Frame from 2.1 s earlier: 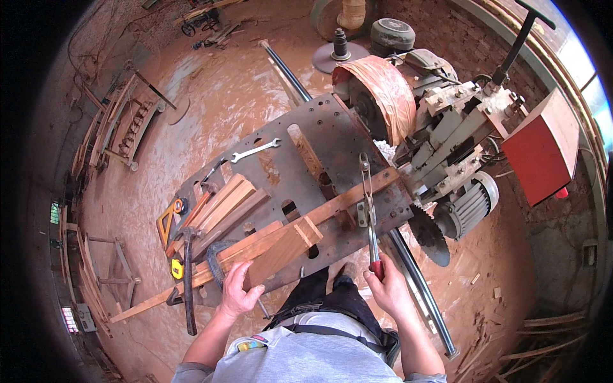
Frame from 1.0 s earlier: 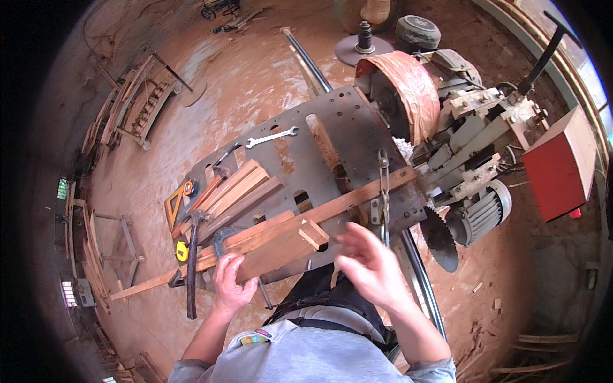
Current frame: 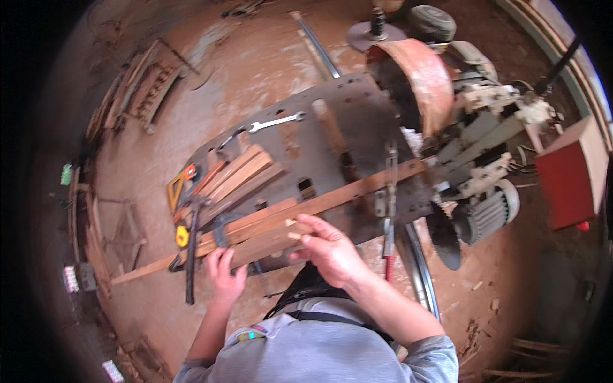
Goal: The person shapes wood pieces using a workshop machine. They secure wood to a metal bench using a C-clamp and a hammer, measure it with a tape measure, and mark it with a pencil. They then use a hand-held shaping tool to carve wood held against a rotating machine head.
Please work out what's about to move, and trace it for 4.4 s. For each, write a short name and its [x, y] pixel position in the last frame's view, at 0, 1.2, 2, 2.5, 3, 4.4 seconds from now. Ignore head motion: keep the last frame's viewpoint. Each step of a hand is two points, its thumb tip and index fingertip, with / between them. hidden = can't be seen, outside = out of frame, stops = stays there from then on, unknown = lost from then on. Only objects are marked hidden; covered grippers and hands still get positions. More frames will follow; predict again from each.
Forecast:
short wooden workpiece with tenon: [264, 245] [272, 212] [274, 205] [278, 204] [284, 196] [281, 205]
black T-handle wrench: [563, 61] [561, 35] [567, 54] [557, 51] [559, 54] [569, 62]
left hand: [242, 267]/[230, 252] [258, 240]/[244, 220] [258, 235]/[246, 212] [262, 232]/[250, 210] [264, 225]/[253, 205] [255, 237]/[249, 212]

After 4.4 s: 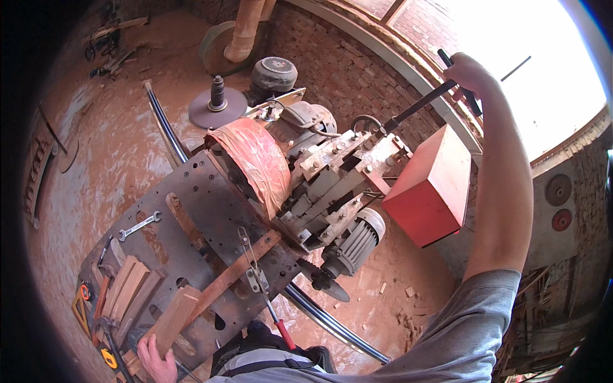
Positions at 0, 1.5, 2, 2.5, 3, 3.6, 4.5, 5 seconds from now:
short wooden workpiece with tenon: [172, 321] [176, 318] [177, 317] [180, 315] [180, 315] [179, 318] [192, 291] [217, 299]
red-handled clamp lever: [264, 292] [264, 292] [264, 292] [264, 292] [264, 292] [264, 292] [272, 300] [278, 321]
black T-handle wrench: [433, 96] [427, 99] [429, 98] [434, 95] [420, 94] [418, 100] [415, 118] [415, 118]
left hand: [167, 356]/[150, 336] [169, 353]/[153, 333] [169, 352]/[154, 332] [169, 350]/[154, 329] [167, 350]/[152, 331] [168, 350]/[155, 330] [187, 313]/[177, 293] [230, 299]/[221, 287]
right hand: [442, 72]/[447, 70] [435, 59]/[450, 70] [434, 57]/[447, 65] [446, 64]/[454, 78] [425, 74]/[438, 73] [429, 58]/[436, 69] [274, 332]/[277, 320] [287, 359]/[285, 348]

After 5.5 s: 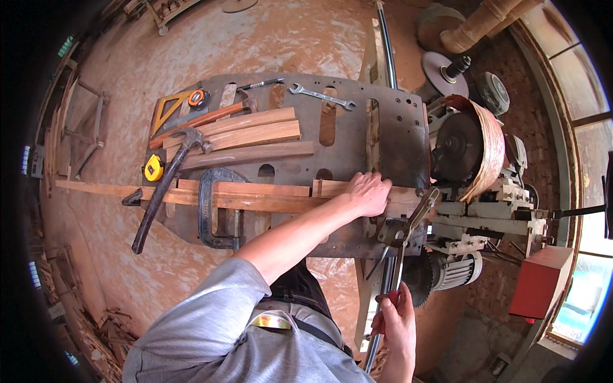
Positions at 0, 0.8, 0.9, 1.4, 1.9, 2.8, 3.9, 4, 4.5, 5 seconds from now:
short wooden workpiece with tenon: [369, 193] [386, 182] [387, 183] [397, 178] [400, 167] [399, 146] [395, 100] [394, 87] [388, 43] [381, 12]
red-handled clamp lever: [401, 254] [401, 228] [401, 227] [399, 214] [402, 201] [404, 181] [404, 133] [403, 118] [396, 67] [391, 27]
slotted metal sliding table: [316, 161] [316, 161] [316, 161] [319, 143] [320, 129] [326, 114] [326, 80] [328, 70] [334, 36] [337, 13]
left hand: [383, 197]/[381, 188] [384, 180]/[380, 173] [384, 180]/[380, 172] [373, 202]/[384, 168] [376, 185]/[386, 153] [375, 161]/[386, 131] [374, 115]/[383, 87] [373, 101]/[381, 75] [371, 52]/[376, 33] [375, 9]/[370, 5]
right hand: [384, 299]/[398, 282] [372, 275]/[386, 269] [372, 271]/[383, 267] [374, 261]/[379, 251] [380, 247]/[384, 240] [384, 223]/[391, 218] [386, 166]/[388, 168] [384, 149]/[385, 153] [379, 83]/[383, 91] [377, 36]/[389, 42]

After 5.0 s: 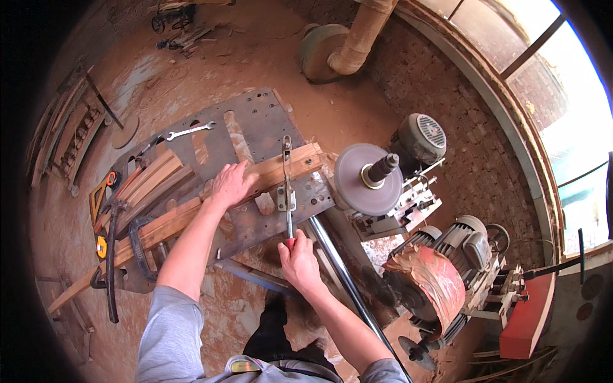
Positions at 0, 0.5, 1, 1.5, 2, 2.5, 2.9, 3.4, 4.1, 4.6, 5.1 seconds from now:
short wooden workpiece with tenon: [263, 170] [236, 129] [206, 260] [258, 352] outside outside outside outside outside outside outside
red-handled clamp lever: [288, 195] [286, 193] [284, 202] [313, 258] [360, 333] [382, 366] [389, 378] stops
slotted metal sliding table: [216, 172] [205, 171] [179, 199] [210, 280] outside outside outside [271, 284] stops
left hand: [254, 177]/[245, 163] [240, 130]/[231, 123] [196, 287]/[174, 282] [254, 367]/[234, 360] outside outside outside outside outside outside outside
right hand: [281, 244]/[297, 230] [275, 226]/[281, 233] [269, 244]/[276, 250] [311, 314]/[315, 319] outside outside outside outside unknown

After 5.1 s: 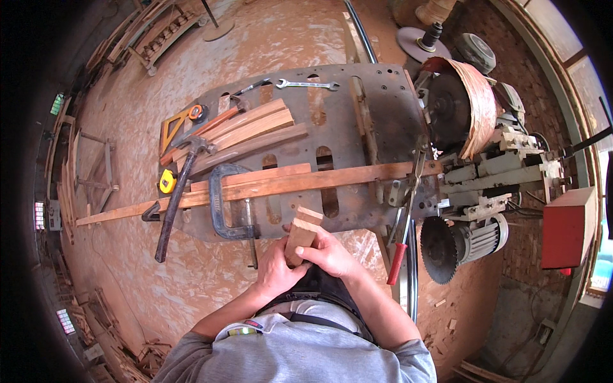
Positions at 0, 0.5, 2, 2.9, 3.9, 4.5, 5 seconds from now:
short wooden workpiece with tenon: [302, 237] [265, 220] [280, 226] [322, 206] [321, 202] [321, 194] [326, 195]
black T-handle wrench: [596, 137] [596, 137] [596, 137] [594, 120] [599, 128] [600, 132] [600, 140]
left hand: [308, 263]/[290, 236] [277, 248]/[277, 219] [285, 247]/[297, 206] [285, 235]/[277, 209] [290, 222]/[285, 193] [288, 215]/[283, 188] [295, 211]/[294, 180]
right hand: [297, 251]/[289, 227] [290, 277]/[296, 254] [322, 260]/[334, 241] unknown

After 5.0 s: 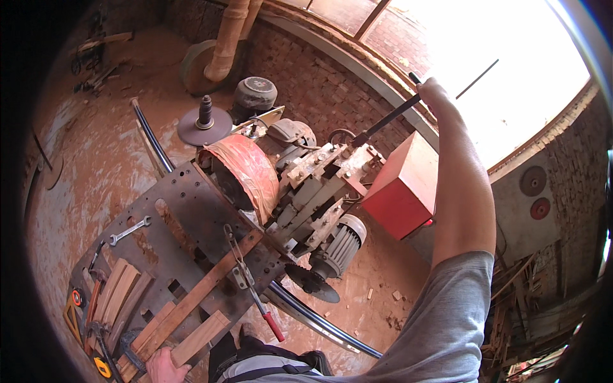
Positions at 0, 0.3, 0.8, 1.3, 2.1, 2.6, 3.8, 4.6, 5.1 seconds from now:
short wooden workpiece with tenon: [195, 342] [199, 340] [198, 336] [196, 340] [171, 305] [197, 293] [221, 303] [225, 282] [217, 269]
red-handled clamp lever: [250, 285] [250, 285] [250, 285] [250, 285] [252, 297] [266, 309] [274, 318] [263, 294] [248, 286]
black T-handle wrench: [401, 109] [389, 98] [391, 108] [387, 109] [388, 127] stops
slotted metal sliding table: [177, 264] [177, 264] [177, 264] [177, 264] [177, 264] [177, 264] [177, 264] [177, 264] [170, 277]
left hand: [188, 367]/[169, 346] [190, 368]/[171, 353] [193, 369]/[171, 352] [194, 370]/[172, 351] [173, 323]/[155, 307] [204, 303]/[188, 291] [225, 292]/[220, 292] [233, 305]/[214, 283] [220, 297]/[202, 272]
right hand: [415, 85]/[420, 89] [410, 79]/[400, 73] [405, 97]/[408, 90] [400, 78]/[401, 81] [254, 321]/[255, 323] [272, 333]/[277, 339] [291, 364]/[295, 347] [273, 341]/[274, 329] [261, 331]/[263, 317]

